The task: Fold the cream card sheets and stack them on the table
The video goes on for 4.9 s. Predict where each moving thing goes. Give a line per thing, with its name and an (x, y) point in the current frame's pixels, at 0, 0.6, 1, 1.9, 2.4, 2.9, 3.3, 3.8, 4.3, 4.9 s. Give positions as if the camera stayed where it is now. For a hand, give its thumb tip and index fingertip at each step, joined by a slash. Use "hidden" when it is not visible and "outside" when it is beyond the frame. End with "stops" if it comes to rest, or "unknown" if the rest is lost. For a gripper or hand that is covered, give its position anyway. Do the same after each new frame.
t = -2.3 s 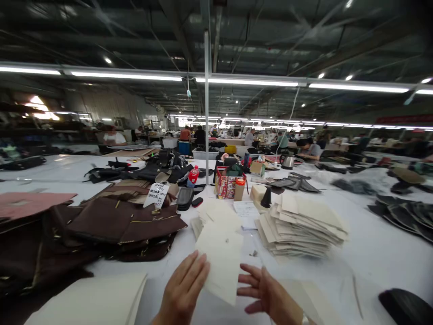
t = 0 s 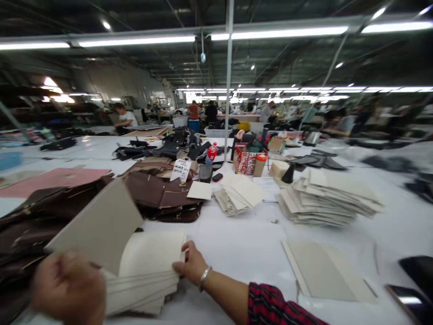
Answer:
square cream card: (244, 190) (243, 185) (242, 185) (258, 272) (237, 283) (237, 283) (238, 283) (238, 281) stops
right hand: (180, 263)/(183, 250) (244, 192)/(249, 185) (263, 177)/(260, 177) (269, 277)/(262, 268) (245, 288)/(242, 279) (245, 288)/(243, 279) (245, 289)/(243, 279) (245, 287)/(245, 281) (257, 296)/(263, 294) (257, 296)/(262, 294)

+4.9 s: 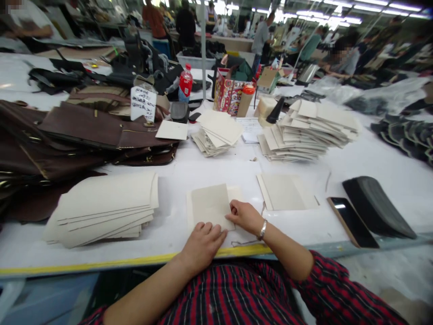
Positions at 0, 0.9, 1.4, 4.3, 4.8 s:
square cream card: (212, 207) (213, 213) (212, 213) (300, 183) (300, 183)
long cream sheet: (107, 196) (107, 196) (107, 196) hidden (205, 190)
left hand: (219, 244)/(228, 233) (200, 225)/(195, 205) (200, 227)/(201, 206) unknown
right hand: (229, 217)/(234, 214) (224, 201)/(230, 206) (225, 199)/(230, 202) (215, 127)/(221, 116) (215, 130)/(214, 131)

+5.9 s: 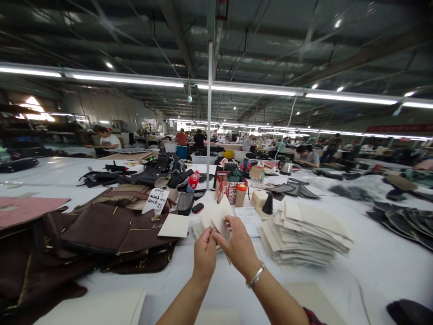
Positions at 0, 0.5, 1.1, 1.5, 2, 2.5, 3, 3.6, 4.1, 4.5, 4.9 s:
square cream card: (225, 217) (234, 233) (240, 244) (251, 245) (275, 246) (225, 324) outside outside outside outside outside
square cream card: (214, 219) (217, 229) (220, 241) (218, 243) (216, 222) stops
left hand: (216, 231)/(220, 229) (218, 242)/(221, 245) (227, 246)/(228, 239) (216, 244)/(220, 241) (216, 216)/(205, 205) (214, 308)/(218, 293) outside outside outside outside outside
right hand: (218, 233)/(223, 220) (237, 247)/(237, 246) (240, 254)/(235, 262) (261, 248)/(258, 261) (302, 255)/(289, 249) outside/(239, 297) outside outside outside outside outside

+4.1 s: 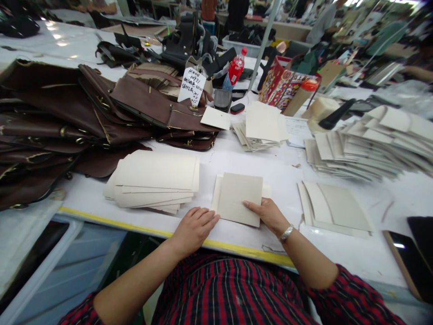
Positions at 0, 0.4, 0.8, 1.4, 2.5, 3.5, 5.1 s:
square cream card: (240, 199) (237, 198) (235, 196) (233, 197) (239, 213) (231, 211) hidden
long cream sheet: (156, 170) (156, 170) (156, 170) (156, 170) (156, 170) (156, 170) (210, 157)
left hand: (210, 227)/(221, 218) (222, 220)/(221, 220) (223, 220)/(221, 221) (223, 220)/(222, 220) (229, 203)/(229, 186) (226, 206)/(230, 190) (197, 175)/(209, 154)
right hand: (246, 202)/(243, 201) (245, 201)/(245, 201) (252, 207)/(257, 210) (254, 208)/(262, 212) (252, 187)/(258, 196) (241, 199)/(244, 178) (298, 149)/(293, 148)

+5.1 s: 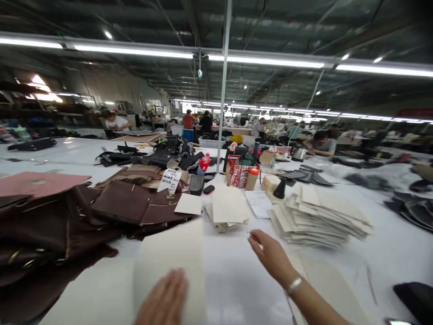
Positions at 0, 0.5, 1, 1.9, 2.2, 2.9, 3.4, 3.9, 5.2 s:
square cream card: (229, 207) (229, 200) (237, 321) (215, 310) (216, 312) (216, 312) (216, 308) (212, 308) (214, 321)
long cream sheet: (170, 271) (193, 295) (215, 318) stops
left hand: (151, 308)/(161, 283) (209, 227)/(211, 220) (212, 311)/(217, 308) outside outside outside outside outside outside/(204, 302)
right hand: (249, 242)/(248, 239) (235, 214)/(228, 208) (262, 301)/(260, 264) (219, 322)/(216, 309) (219, 323)/(218, 310) (219, 324)/(218, 310) (223, 320)/(228, 316) (224, 319)/(228, 312) (226, 293)/(234, 308)

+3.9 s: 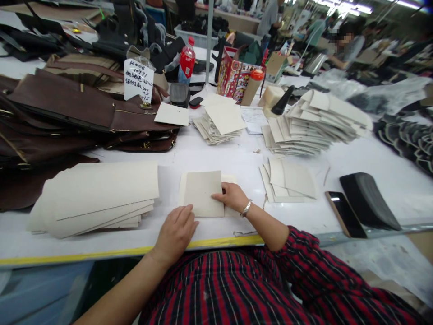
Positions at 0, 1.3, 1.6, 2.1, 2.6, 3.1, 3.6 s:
square cream card: (204, 193) (202, 188) (203, 187) (207, 186) (209, 192) (219, 203) (222, 223)
long cream sheet: (208, 193) (208, 193) (208, 193) (208, 193) (211, 196) (224, 207) (227, 222)
left hand: (197, 223)/(199, 215) (195, 202)/(196, 188) (195, 205)/(198, 189) (194, 205)/(198, 190) (190, 187)/(179, 181) (205, 199)/(205, 190) (209, 202)/(208, 201)
right hand: (214, 196)/(217, 193) (216, 182)/(222, 190) (215, 182)/(222, 188) (216, 190)/(214, 174) (203, 207)/(205, 183) (233, 186)/(232, 184) (239, 202)/(247, 211)

